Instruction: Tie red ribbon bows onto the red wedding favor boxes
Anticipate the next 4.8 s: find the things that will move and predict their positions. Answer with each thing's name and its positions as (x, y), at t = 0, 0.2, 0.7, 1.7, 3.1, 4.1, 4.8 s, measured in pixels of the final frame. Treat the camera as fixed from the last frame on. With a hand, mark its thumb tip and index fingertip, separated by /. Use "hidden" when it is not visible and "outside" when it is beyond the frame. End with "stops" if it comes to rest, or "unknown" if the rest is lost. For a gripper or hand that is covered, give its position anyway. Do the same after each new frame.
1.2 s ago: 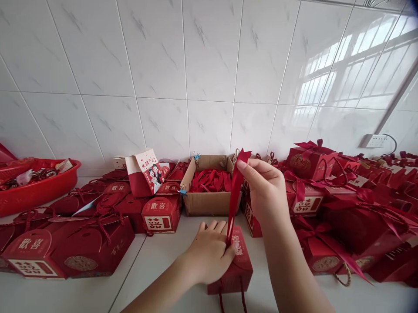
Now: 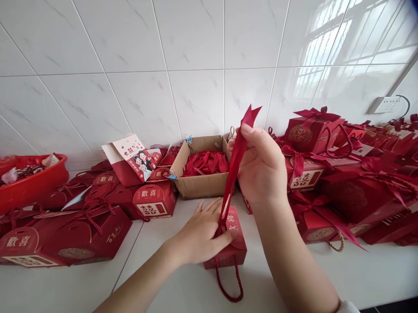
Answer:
red satin ribbon: (235, 165) (232, 167) (233, 156) (244, 151) (227, 161) (221, 169) (224, 171)
left hand: (239, 229)/(239, 200) (241, 228)/(245, 208) (242, 226)/(237, 187) (249, 138)/(244, 138) (230, 147)/(227, 134) (220, 159)/(223, 186) (207, 186)/(210, 154)
right hand: (242, 128)/(243, 140) (237, 130)/(240, 145) (237, 126)/(237, 136) (248, 127)/(252, 124) (238, 136)/(234, 147) (236, 161)/(227, 161) (243, 154)/(241, 161)

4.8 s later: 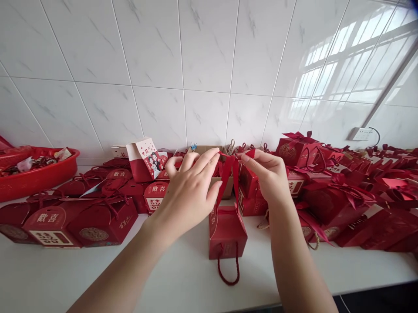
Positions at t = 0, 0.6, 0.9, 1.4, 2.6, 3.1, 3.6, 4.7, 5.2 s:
red satin ribbon: (230, 168) (220, 206) (224, 214) (235, 223) (226, 220) (227, 222) (229, 220) (236, 221) (232, 221)
left hand: (218, 177)/(221, 156) (173, 179)/(176, 160) (163, 188)/(165, 179) (201, 212)/(198, 209) (218, 217)/(211, 233) (214, 218)/(206, 233) (216, 218)/(216, 212) (229, 201)/(227, 204) (216, 214)/(207, 226)
right hand: (243, 158)/(242, 162) (272, 214)/(277, 221) (287, 244)/(296, 256) (274, 216)/(273, 212) (232, 220)/(249, 229) (241, 217)/(259, 226) (247, 219)/(252, 232) (230, 214)/(230, 218) (230, 214)/(227, 219)

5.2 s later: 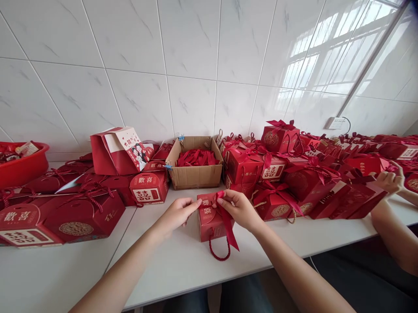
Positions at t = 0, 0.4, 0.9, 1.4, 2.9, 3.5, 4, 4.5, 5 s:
small red favor box with rope handle: (214, 218) (214, 218) (214, 218) (214, 218) (213, 223) stops
red satin ribbon: (219, 205) (216, 204) (217, 198) (218, 200) (211, 202) (212, 208) (210, 211) (207, 216) (207, 213)
left hand: (203, 200)/(195, 213) (193, 200)/(196, 200) (225, 180)/(226, 175) (212, 195)/(211, 199) (211, 198)/(211, 197) (208, 205)/(212, 204) (208, 205)/(213, 206) (200, 200)/(206, 202) (203, 203)/(203, 203)
right hand: (216, 198)/(214, 204) (216, 200)/(211, 202) (213, 204)/(221, 215) (214, 200)/(219, 213) (213, 200)/(212, 211) (218, 202)/(213, 205) (213, 200)/(213, 194) (218, 207)/(202, 213) (220, 206)/(204, 214)

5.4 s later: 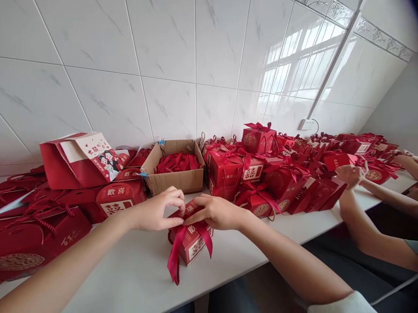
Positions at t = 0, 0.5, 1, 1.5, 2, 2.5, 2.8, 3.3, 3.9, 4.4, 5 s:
red satin ribbon: (185, 223) (188, 227) (187, 226) (186, 226) (185, 229) (184, 231) (185, 226) (191, 224) stops
left hand: (183, 220)/(179, 220) (188, 222)/(183, 224) (188, 215)/(182, 218) (184, 221)/(187, 209) (188, 222)/(188, 217) (186, 218)/(182, 220) (187, 214)/(184, 216) (198, 213)/(197, 219) (198, 221)/(191, 227) (199, 218)/(195, 224) (197, 216)/(194, 225)
right hand: (201, 214)/(184, 226) (201, 218)/(187, 230) (200, 218)/(186, 230) (199, 221)/(185, 231) (201, 217)/(185, 232) (200, 218)/(185, 231) (199, 217)/(187, 222) (198, 209)/(198, 208) (202, 201)/(205, 201) stops

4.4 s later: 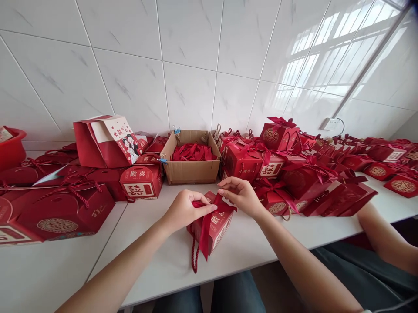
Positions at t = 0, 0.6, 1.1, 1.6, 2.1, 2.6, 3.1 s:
small red favor box with rope handle: (211, 225) (208, 225) (208, 223) (208, 223) (208, 222) (214, 223) (295, 182)
red satin ribbon: (210, 211) (210, 213) (209, 212) (211, 211) (211, 211) (216, 212) (303, 169)
left hand: (217, 207)/(212, 212) (216, 205)/(211, 212) (197, 186)/(191, 216) (197, 186)/(204, 203) (197, 187)/(204, 198) (192, 183)/(200, 192) (196, 183)/(200, 191)
right hand: (218, 191)/(219, 188) (218, 189)/(220, 189) (236, 208)/(232, 204) (242, 206)/(246, 204) (215, 252)/(240, 207) (212, 248)/(236, 210) (278, 192)/(330, 183)

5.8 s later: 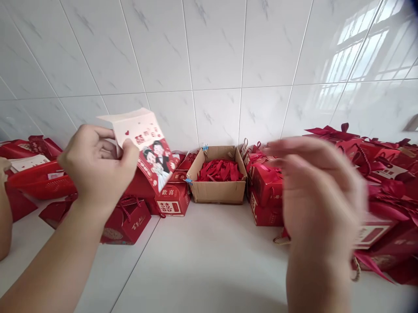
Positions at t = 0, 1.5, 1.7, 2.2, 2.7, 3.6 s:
red and cream favor box with cartoon couple: (145, 155) (213, 202) (215, 200) (218, 226) (210, 232) (210, 232)
left hand: (130, 147)/(120, 139) (205, 169)/(201, 159) (208, 176)/(210, 170) (205, 200)/(206, 205) (202, 205)/(203, 210) (200, 206)/(202, 211)

